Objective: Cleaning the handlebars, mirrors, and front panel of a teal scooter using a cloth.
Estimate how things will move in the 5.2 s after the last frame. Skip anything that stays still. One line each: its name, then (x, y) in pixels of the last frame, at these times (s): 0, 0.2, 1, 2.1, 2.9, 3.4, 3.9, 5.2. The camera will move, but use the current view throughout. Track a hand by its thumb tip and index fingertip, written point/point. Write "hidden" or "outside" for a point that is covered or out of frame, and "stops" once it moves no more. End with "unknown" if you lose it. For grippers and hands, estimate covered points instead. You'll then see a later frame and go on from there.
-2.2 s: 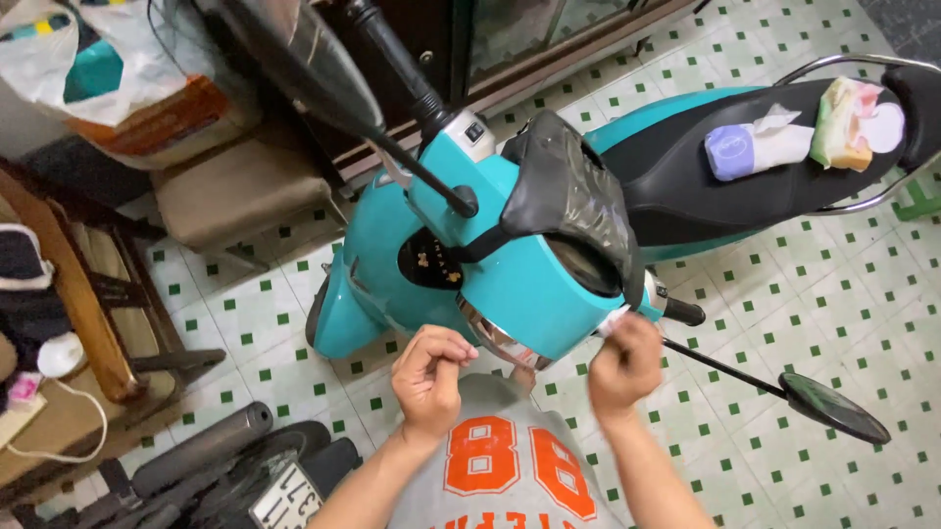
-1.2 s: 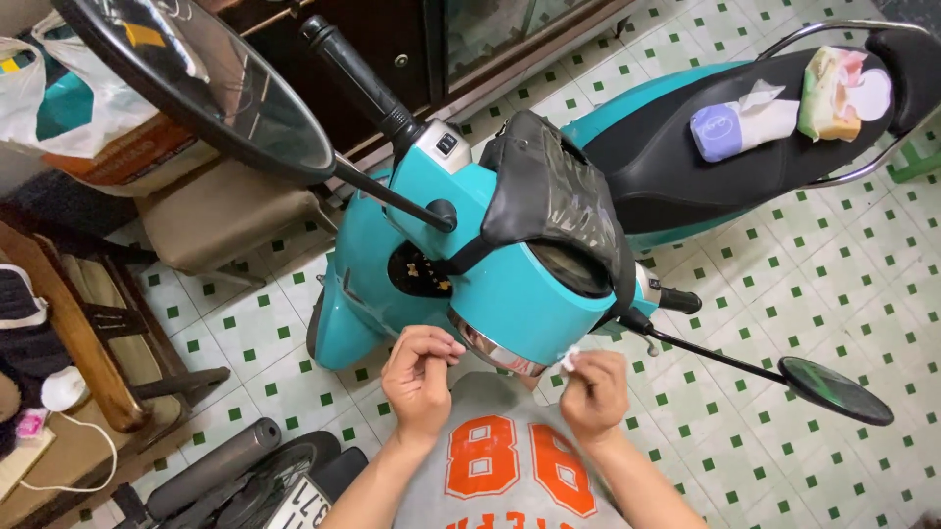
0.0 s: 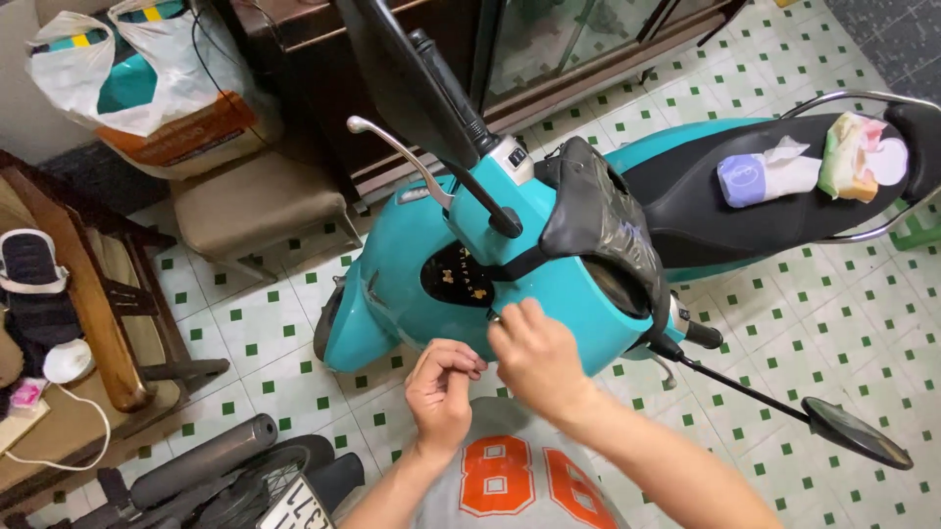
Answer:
white cleaning wipe: (563, 328) (572, 335) (603, 357) hidden (570, 395) (590, 338) (595, 366) (474, 222)
left hand: (458, 361)/(474, 374) (448, 364)/(462, 376) (444, 354)/(459, 364) (460, 356)/(476, 366) (452, 350)/(461, 348) (448, 353)/(459, 359) (479, 366)/(495, 373) (467, 228)/(479, 221)
right hand: (524, 326)/(514, 341) (625, 253)/(603, 250) (618, 357)/(593, 364) (519, 330)/(515, 342) (568, 407)/(561, 402) (591, 347)/(583, 345) (590, 374)/(591, 371) (605, 319)/(589, 315)

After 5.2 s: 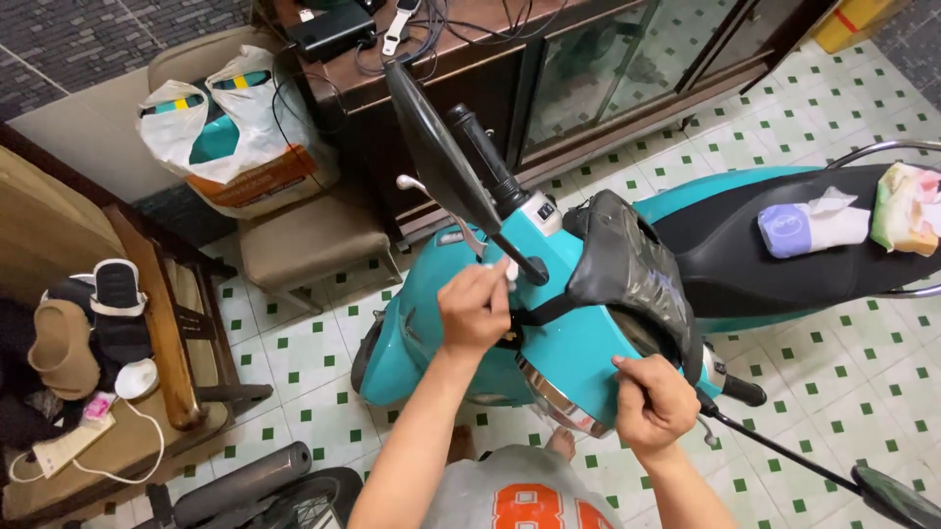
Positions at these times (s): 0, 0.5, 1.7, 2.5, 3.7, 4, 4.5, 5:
white cleaning wipe: (507, 270) (505, 280) (466, 262) (403, 190) (460, 231) (480, 283) (531, 302) (556, 268)
left hand: (500, 276)/(512, 269) (507, 284)/(517, 283) (468, 279)/(466, 269) (420, 205)/(417, 223) (462, 241)/(459, 271) (483, 296)/(488, 291) (524, 318)/(533, 301) (559, 287)/(549, 271)

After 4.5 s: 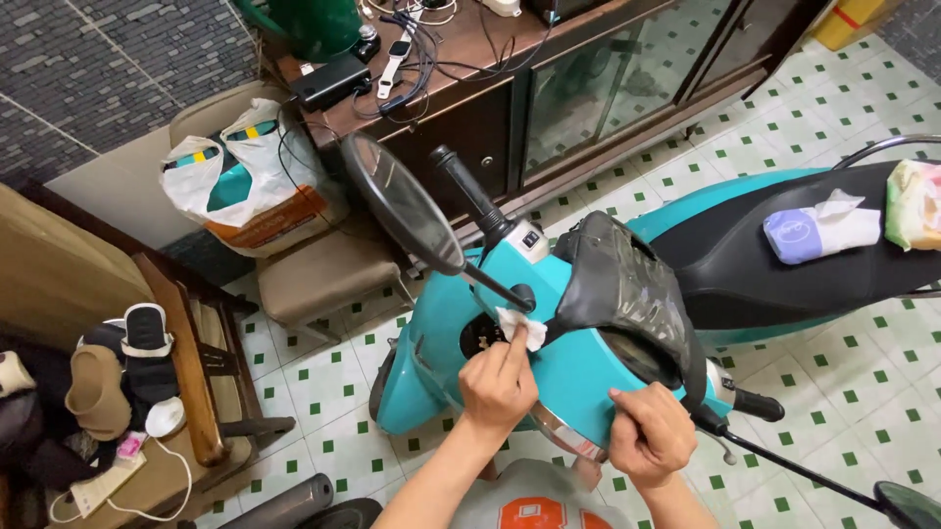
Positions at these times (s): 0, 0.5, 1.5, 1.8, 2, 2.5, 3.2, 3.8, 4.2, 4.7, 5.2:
white cleaning wipe: (522, 328) (547, 292) (458, 292) (510, 263) (493, 290) (458, 150) (522, 240) (517, 230) (494, 327) (510, 324) (548, 297)
left hand: (516, 344)/(524, 327) (552, 311)/(541, 296) (471, 303)/(475, 287) (497, 282)/(519, 267) (481, 308)/(499, 299) (452, 170)/(457, 168) (504, 261)/(522, 255) (512, 247)/(518, 238) (487, 343)/(494, 352) (505, 340)/(512, 329) (542, 331)/(546, 297)
right hand: (631, 399)/(612, 393) (632, 406)/(612, 398) (642, 425)/(618, 420) (629, 426)/(607, 415) (606, 440)/(593, 421) (585, 451)/(572, 441) (608, 430)/(598, 413) (615, 417)/(603, 404) stops

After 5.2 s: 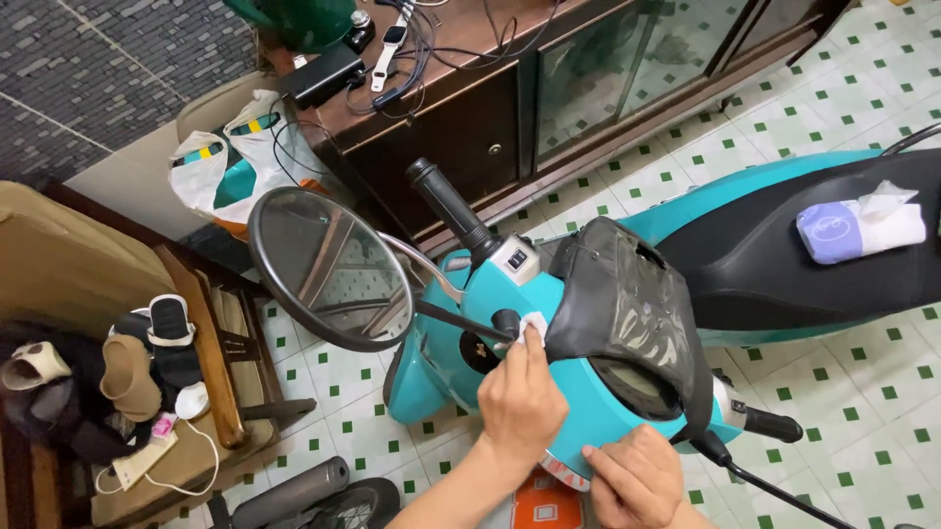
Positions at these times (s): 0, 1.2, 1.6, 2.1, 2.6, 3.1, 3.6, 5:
white cleaning wipe: (532, 326) (541, 271) (547, 249) (544, 231) (545, 252) (522, 237) (517, 226) (542, 257)
left hand: (524, 363)/(530, 326) (549, 393)/(557, 390) (556, 383)/(560, 379) (547, 370)/(566, 375) (557, 373)/(571, 381) (557, 386)/(571, 389) (556, 385)/(571, 394) (548, 391)/(569, 397)
right hand: (602, 459)/(586, 449) (552, 269)/(545, 282) (571, 251)/(550, 261) (557, 227)/(546, 232) (555, 245)/(541, 251) (531, 218)/(517, 239) (522, 218)/(514, 232) (558, 247)/(535, 263)

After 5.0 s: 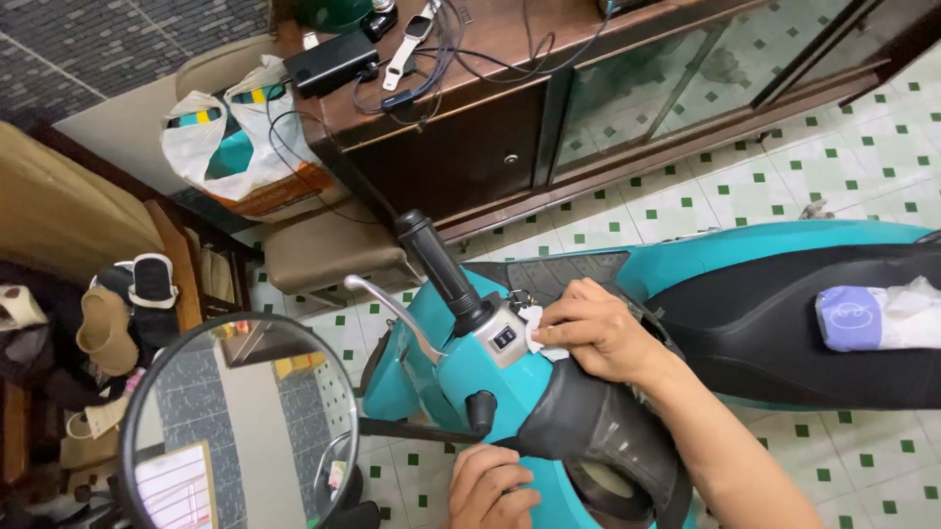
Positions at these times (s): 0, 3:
white cleaning wipe: (540, 332) (501, 309)
right hand: (559, 323)/(530, 338) (511, 304)/(514, 317)

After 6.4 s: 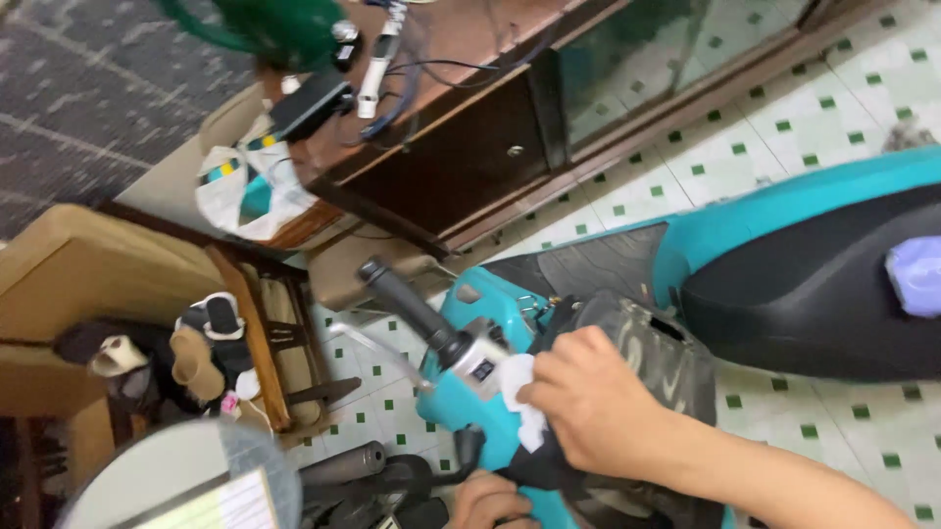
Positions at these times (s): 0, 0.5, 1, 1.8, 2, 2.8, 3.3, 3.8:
white cleaning wipe: (520, 397) outside outside (266, 479) outside outside outside outside
left hand: (510, 511)/(531, 524) outside outside/(144, 426) outside/(126, 445) outside/(129, 436) outside outside outside
right hand: (547, 404)/(520, 395) outside outside (286, 485)/(309, 486) outside outside (333, 442)/(366, 303) (368, 383)/(410, 257)

